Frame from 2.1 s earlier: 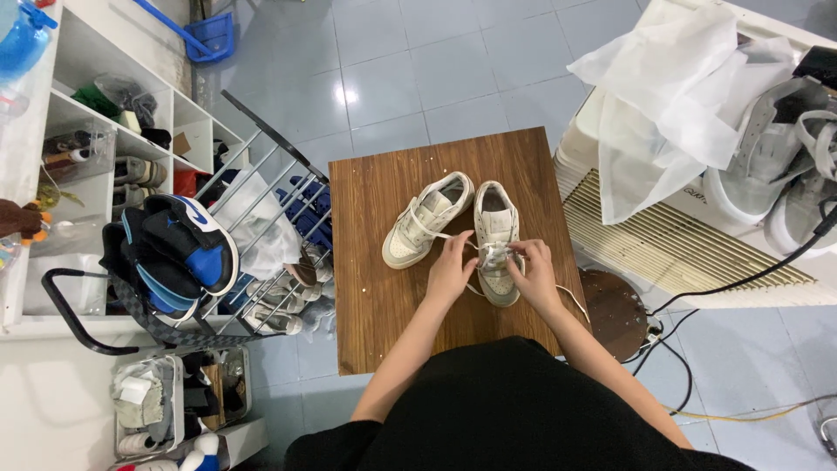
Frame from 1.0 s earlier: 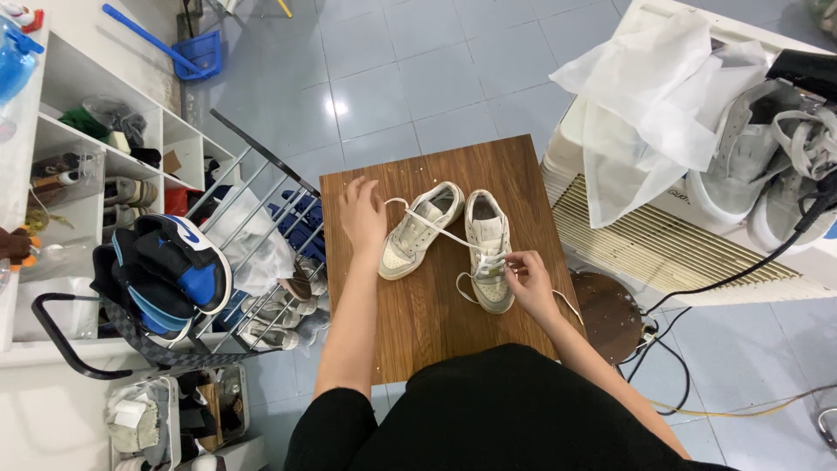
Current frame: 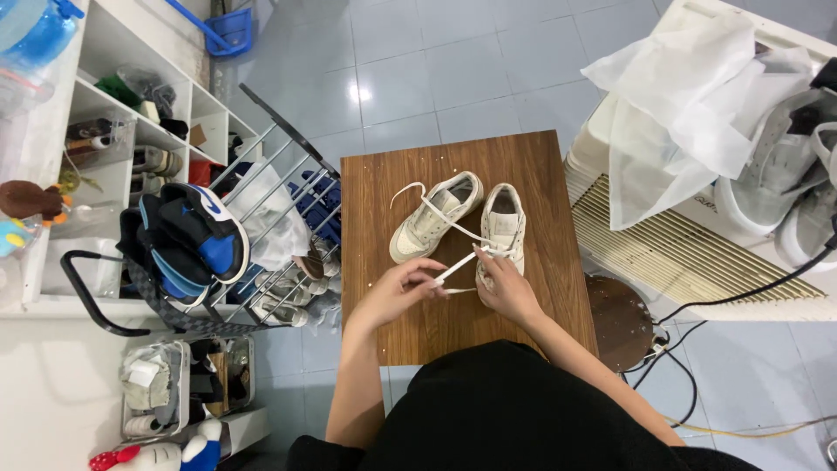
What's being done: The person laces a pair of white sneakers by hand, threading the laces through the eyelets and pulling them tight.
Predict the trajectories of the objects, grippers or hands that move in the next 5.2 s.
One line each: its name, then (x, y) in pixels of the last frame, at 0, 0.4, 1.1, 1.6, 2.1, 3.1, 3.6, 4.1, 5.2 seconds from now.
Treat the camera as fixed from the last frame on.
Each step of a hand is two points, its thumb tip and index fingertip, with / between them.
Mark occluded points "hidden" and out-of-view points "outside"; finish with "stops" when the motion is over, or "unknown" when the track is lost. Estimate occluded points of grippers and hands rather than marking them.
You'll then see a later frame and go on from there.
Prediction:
white shoelace: (471, 258) (476, 262) (436, 261) (429, 258) (416, 255) (468, 251) (484, 251) (495, 247) (502, 246)
left hand: (435, 286)/(443, 272) (466, 294)/(473, 284) (296, 287)/(303, 276) (265, 284)/(262, 274) (244, 269)/(222, 268) (463, 260)/(460, 252) (471, 263)/(474, 256) (493, 252)/(492, 249) (494, 248)/(498, 245)
right hand: (479, 283)/(477, 244) (476, 286)/(483, 245) (482, 280)/(471, 248) (481, 282)/(471, 248) (478, 286)/(472, 247) (464, 268)/(467, 252) (472, 275)/(470, 268) (510, 227)/(514, 214) (506, 221)/(512, 218)

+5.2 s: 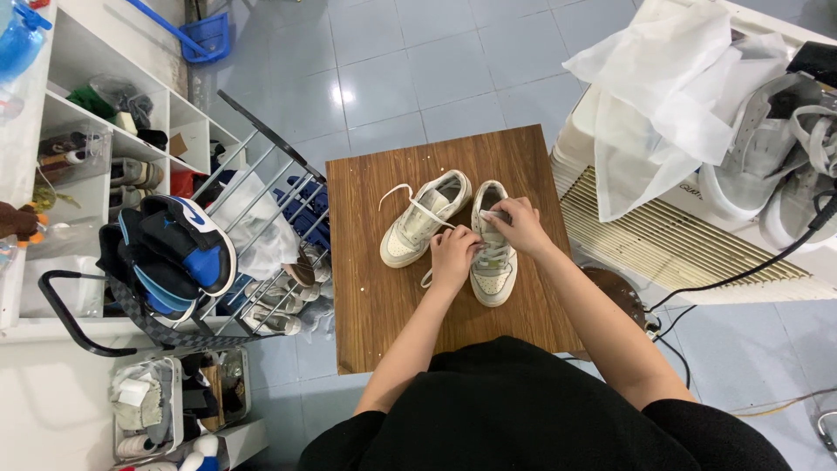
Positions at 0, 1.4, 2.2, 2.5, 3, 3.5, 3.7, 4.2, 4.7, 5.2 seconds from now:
right hand: (486, 218)/(492, 215) (485, 218)/(492, 215) (496, 252)/(497, 245) (495, 252)/(497, 244) (502, 245)/(500, 245) (505, 251)/(506, 245) (501, 247)/(503, 244) (501, 253)/(507, 233) (484, 220)/(494, 212) (490, 219)/(494, 208)

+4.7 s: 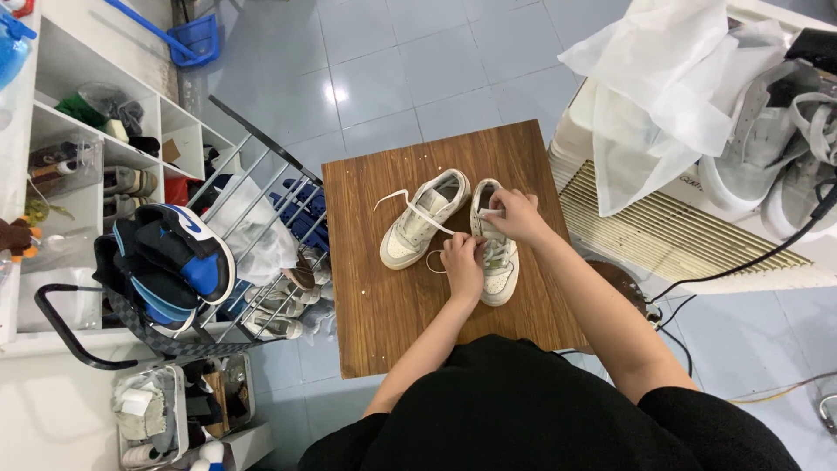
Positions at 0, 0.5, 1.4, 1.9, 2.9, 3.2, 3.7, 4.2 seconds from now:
white shoelace: (488, 245) (490, 246) (505, 240) (512, 237) (491, 244) stops
left hand: (480, 248)/(483, 242) (493, 248)/(488, 246) (462, 238)/(460, 229) (433, 235)/(432, 233) (470, 237)/(467, 236) (467, 238)/(465, 238) (460, 241)/(455, 243) (460, 241)/(453, 242)
right hand: (485, 218)/(494, 209) (491, 216)/(494, 205) (636, 186)/(619, 184) (694, 156)/(712, 148) (499, 263)/(507, 260) (513, 241)/(518, 234) (540, 232)/(542, 226) (508, 244)/(504, 246)

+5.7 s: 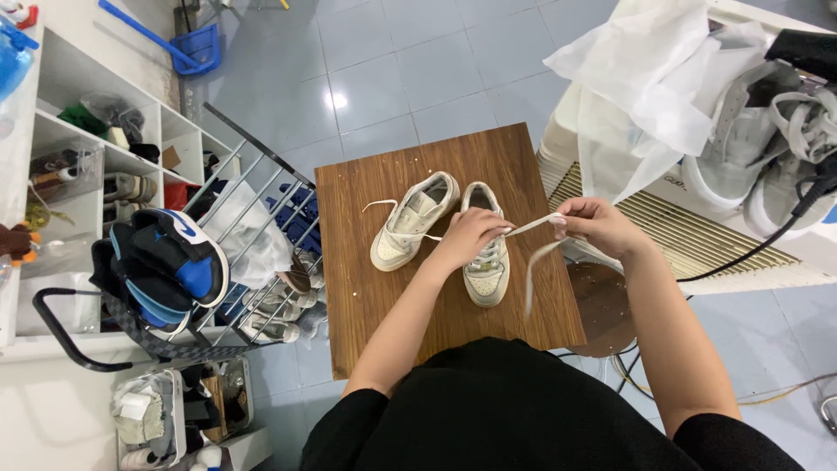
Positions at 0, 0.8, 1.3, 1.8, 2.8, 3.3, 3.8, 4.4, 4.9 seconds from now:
white shoelace: (521, 230) (537, 230) (536, 230) (509, 241) (503, 257) (505, 252) (489, 258) (479, 261) (492, 258)
left hand: (500, 234)/(507, 227) (512, 242)/(515, 235) (512, 238)/(517, 241) (462, 241)/(466, 250) (481, 242)/(485, 245) (453, 244)/(452, 256) (437, 252)/(439, 263) stops
right hand: (559, 222)/(556, 223) (590, 220)/(595, 215) (592, 217)/(600, 214) (554, 239)/(555, 226) (518, 267)/(509, 270) (577, 251)/(572, 270) (548, 267)/(562, 274) (540, 272)/(545, 268) (606, 254)/(599, 285)

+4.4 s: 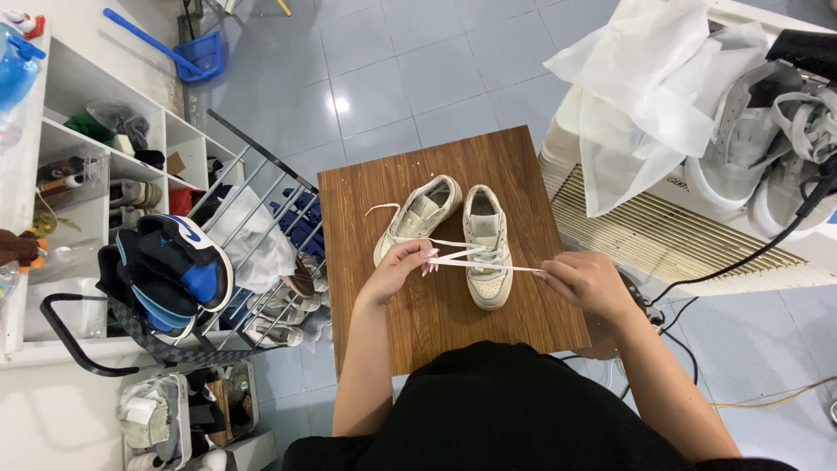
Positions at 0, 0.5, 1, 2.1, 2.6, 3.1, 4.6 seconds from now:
white shoelace: (479, 263) (492, 260) (492, 257) (492, 261) (507, 261) (508, 255) (446, 235)
left hand: (429, 253)/(429, 267) (435, 254)/(434, 267) (433, 257)/(433, 268) (476, 251)/(477, 244) (495, 242)/(496, 234) (492, 238)/(492, 234) (361, 184)/(353, 182)
right hand: (540, 274)/(544, 270) (605, 255)/(599, 287) (569, 259)/(582, 235) (517, 240)/(520, 234) (507, 240)/(513, 229) (504, 237)/(501, 220) (496, 245)/(498, 238)

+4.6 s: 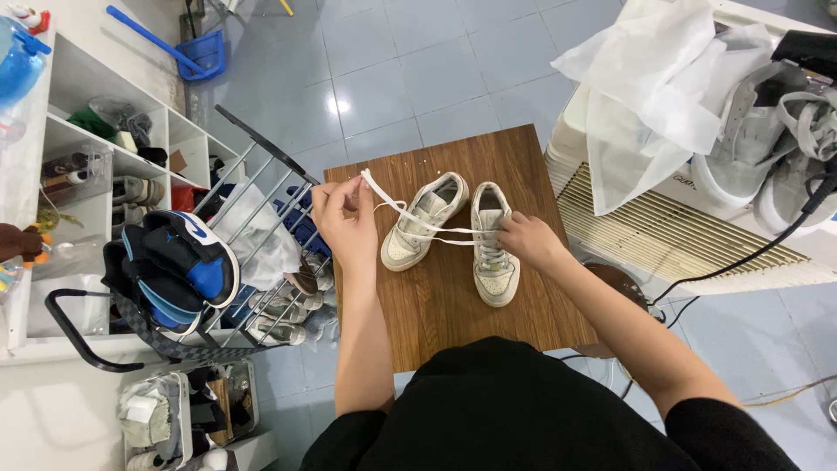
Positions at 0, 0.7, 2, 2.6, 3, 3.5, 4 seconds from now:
white shoelace: (451, 235) (451, 237) (504, 238) (457, 242) (439, 248) (454, 245) (470, 258)
left hand: (368, 183)/(360, 181) (369, 195)/(363, 192) (462, 262)/(460, 242) (406, 243)/(405, 233) (375, 246)/(376, 238) (440, 241)/(436, 234) (456, 243)/(454, 246)
right hand: (500, 245)/(501, 239) (498, 250)/(504, 247) (617, 201)/(616, 195) (486, 247)/(479, 226) (465, 254)/(459, 252) (463, 246)/(458, 248) (471, 235)/(473, 227)

